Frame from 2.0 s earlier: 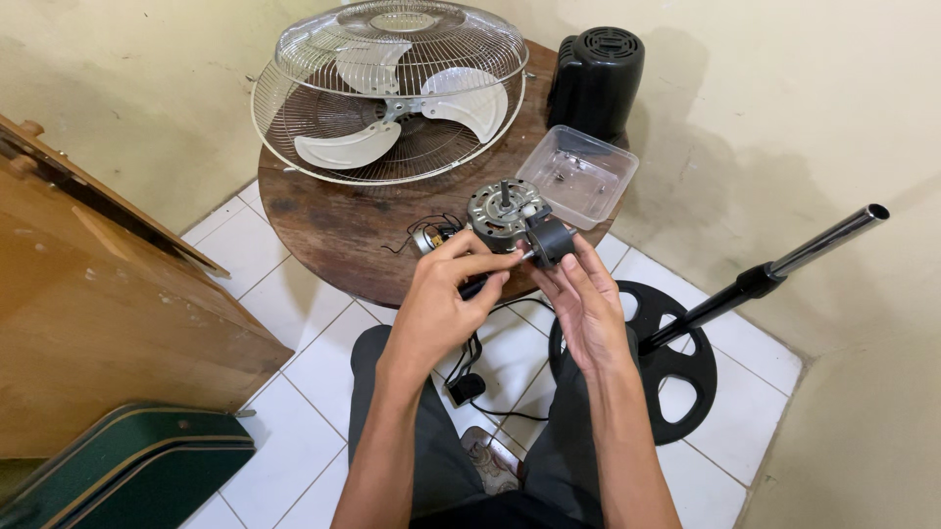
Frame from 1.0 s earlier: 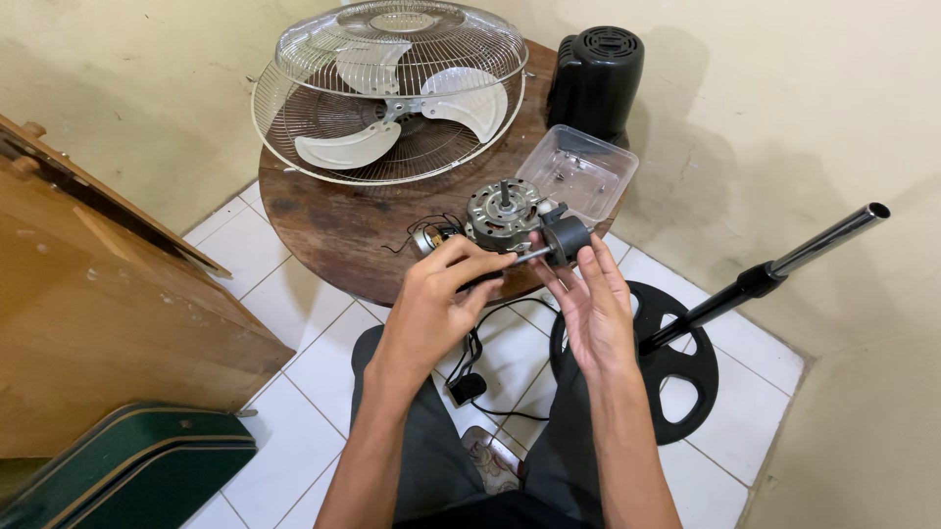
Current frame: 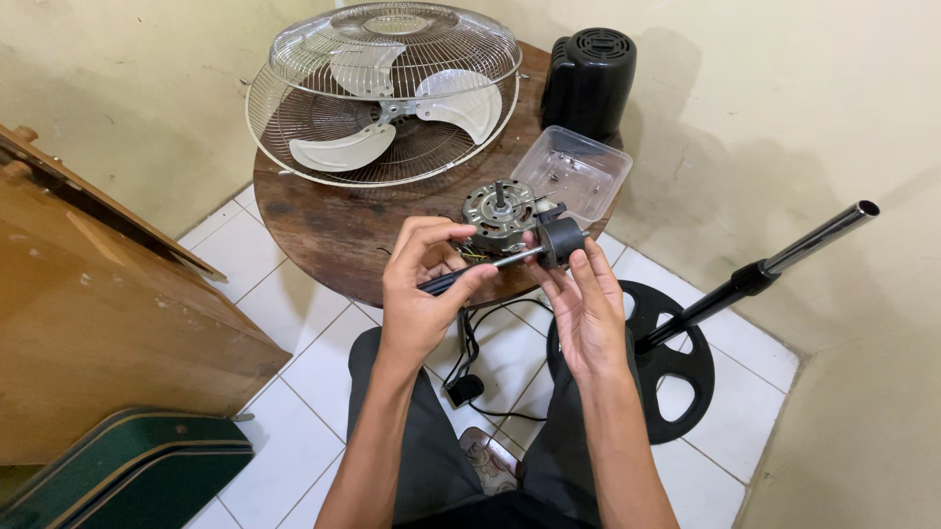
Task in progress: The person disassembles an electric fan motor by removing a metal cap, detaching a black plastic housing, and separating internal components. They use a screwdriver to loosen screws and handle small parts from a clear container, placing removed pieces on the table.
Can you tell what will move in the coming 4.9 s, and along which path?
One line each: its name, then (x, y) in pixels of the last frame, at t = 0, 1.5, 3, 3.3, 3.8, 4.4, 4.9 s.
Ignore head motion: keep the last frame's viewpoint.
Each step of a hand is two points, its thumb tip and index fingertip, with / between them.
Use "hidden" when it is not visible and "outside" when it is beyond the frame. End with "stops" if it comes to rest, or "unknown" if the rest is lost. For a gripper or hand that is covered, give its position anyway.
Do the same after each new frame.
black-handled screwdriver: (468, 273) (512, 285) (491, 222) (487, 236) (499, 231) (345, 226) (358, 234)
black plastic pivot housing with metal bracket: (559, 240) (565, 244) (552, 200) (555, 202) (556, 203) (482, 243) (453, 272)
left hand: (493, 270)/(472, 231) (516, 291)/(539, 305) (517, 223)/(500, 227) (519, 235)/(523, 222) (514, 236)/(522, 218) (363, 231)/(358, 213) (374, 243)/(363, 219)
right hand: (578, 254)/(565, 231) (591, 259)/(569, 228) (569, 204)/(556, 193) (575, 210)/(557, 190) (575, 214)/(559, 198) (472, 248)/(477, 227) (446, 276)/(448, 263)

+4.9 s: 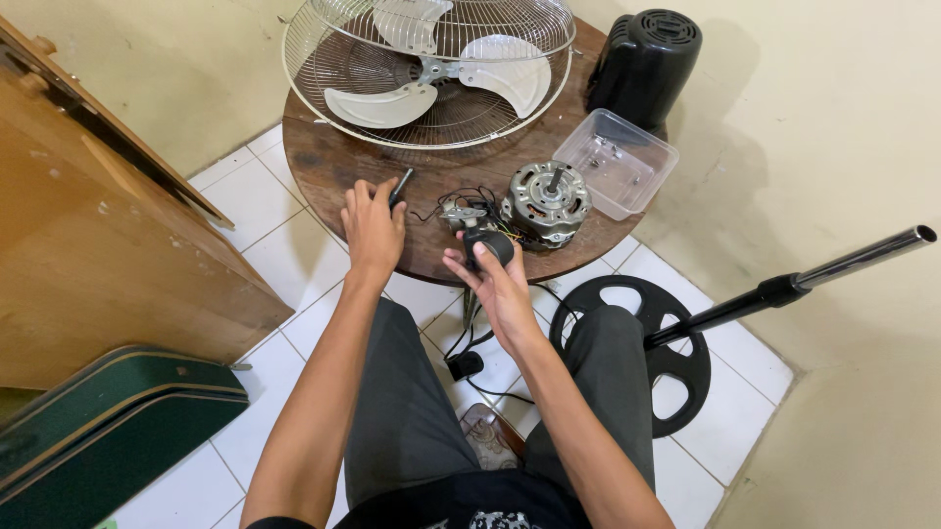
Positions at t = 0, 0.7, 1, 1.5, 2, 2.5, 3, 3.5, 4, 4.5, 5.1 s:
black-handled screwdriver: (397, 193) (375, 201) (375, 201) (323, 171) (352, 167) (481, 145) (660, 92) (603, 122) hidden hidden (598, 149)
black plastic pivot housing with metal bracket: (488, 245) (508, 237) (536, 228) (512, 245) (505, 222) (561, 178) (690, 138) (671, 164) (647, 167) (603, 153) (543, 133)
left hand: (403, 205)/(394, 178) (469, 200)/(473, 186) (535, 194)/(549, 200) (328, 176)/(303, 149) (342, 185)/(345, 159) (468, 170)/(468, 145) (640, 120)/(638, 96) (580, 145)/(582, 136) (635, 112)/(614, 125) (627, 176)/(638, 104) (568, 127)/(551, 94)
right hand: (481, 249)/(483, 235) (513, 233)/(502, 216) (538, 225)/(535, 205) (515, 243)/(514, 230) (508, 220)/(506, 209) (568, 170)/(561, 165) (716, 126)/(695, 125) (673, 152)/(672, 160) (647, 159)/(647, 163) (572, 195)/(619, 151) (544, 209)/(557, 200)

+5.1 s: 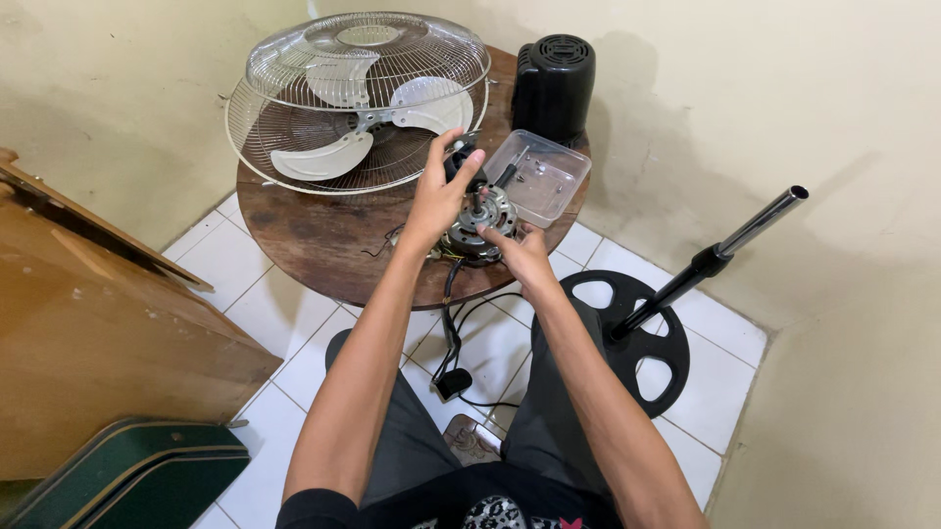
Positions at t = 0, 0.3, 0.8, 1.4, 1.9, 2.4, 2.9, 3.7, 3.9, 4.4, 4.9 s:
black plastic pivot housing with metal bracket: (462, 162) (442, 165) (441, 203) (433, 196) (490, 167) (524, 169) (516, 161) (522, 162) (521, 159) (521, 169) (523, 167)
metal fan motor with wires: (481, 225) (482, 219) (500, 218) (497, 215) (499, 226) stops
left hand: (481, 153)/(463, 126) (456, 156)/(438, 138) (447, 191)/(442, 171) (453, 200)/(449, 180) (517, 191)/(493, 158) (551, 179)/(536, 159) (540, 170)/(527, 152) (507, 164)/(504, 133) (495, 197)/(502, 164) (496, 209)/(494, 181) (494, 203)/(494, 185)
right hand: (481, 228)/(496, 216) (479, 229)/(525, 208) (486, 234)/(542, 195) (483, 234)/(536, 198) (471, 235)/(537, 184) (471, 233)/(522, 199) (471, 230)/(518, 202) (470, 229)/(516, 199) stops

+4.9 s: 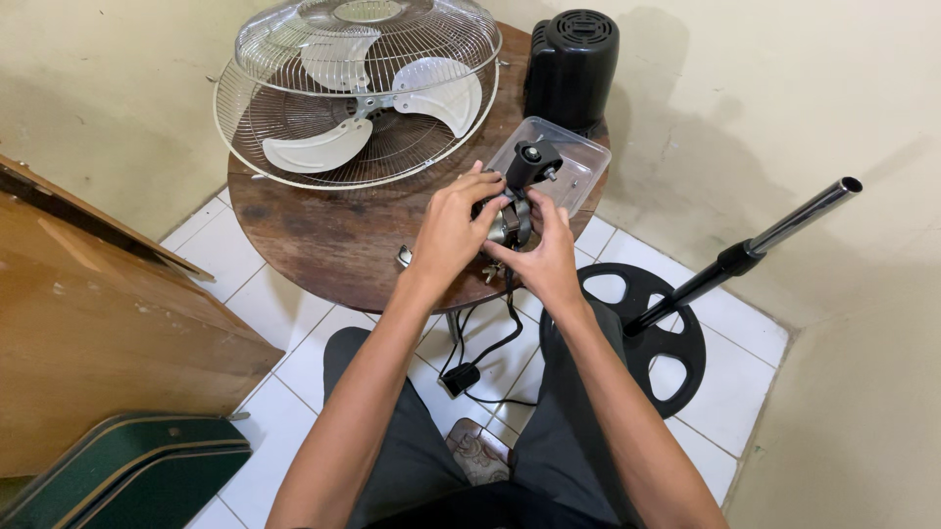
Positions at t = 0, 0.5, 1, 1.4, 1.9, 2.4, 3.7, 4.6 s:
black plastic pivot housing with metal bracket: (532, 163) (513, 157) (510, 147) stops
left hand: (502, 201)/(501, 182) (493, 196)/(492, 180) (491, 186)/(489, 171) stops
right hand: (484, 244)/(524, 190) (537, 210)/(540, 159) (573, 188)/(555, 159) (588, 181)/(577, 165) (557, 173)/(533, 152) (574, 148)/(561, 132) (584, 146)/(572, 136) (567, 157)/(550, 143)

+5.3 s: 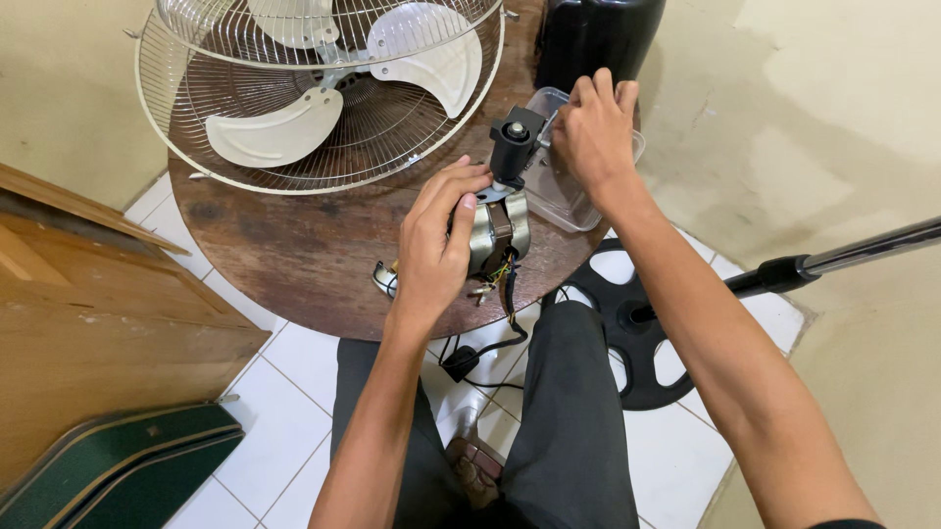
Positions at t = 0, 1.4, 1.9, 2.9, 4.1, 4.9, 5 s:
black plastic pivot housing with metal bracket: (515, 145) (495, 136) (481, 139) (489, 134) (513, 148) stops
small screw: hidden (582, 176) (517, 180) (509, 175) (516, 201) stops
left hand: (469, 193)/(487, 180) (483, 192)/(480, 183) (460, 189)/(469, 174) (467, 173)/(478, 158) (474, 209)/(494, 190) (493, 203)/(485, 193) (493, 202)/(484, 193)
right hand: (562, 130)/(568, 120) (590, 182)/(589, 166) (528, 190)/(521, 169) (526, 178)/(525, 152) (521, 223)/(549, 196) (525, 207)/(543, 185) (524, 208)/(542, 185)

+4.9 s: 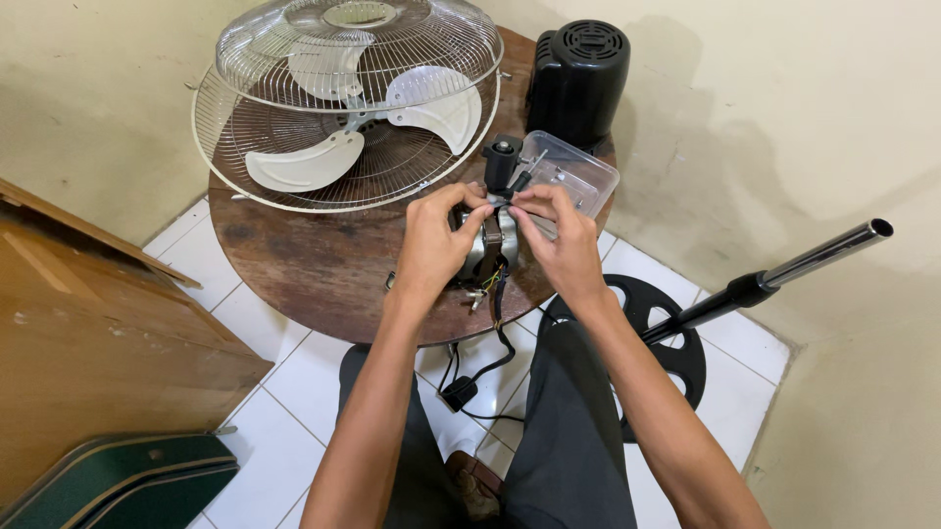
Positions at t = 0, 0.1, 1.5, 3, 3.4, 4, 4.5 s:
left hand: (488, 209)/(482, 201) (488, 209)/(481, 201) (500, 209)/(488, 172) (501, 211)/(494, 185) (489, 211)/(498, 197) stops
right hand: (515, 215)/(529, 195) (515, 215)/(529, 196) (516, 202)/(530, 190) (522, 217)/(524, 199) (508, 218)/(507, 200) (500, 214)/(513, 193) (501, 204)/(511, 176)

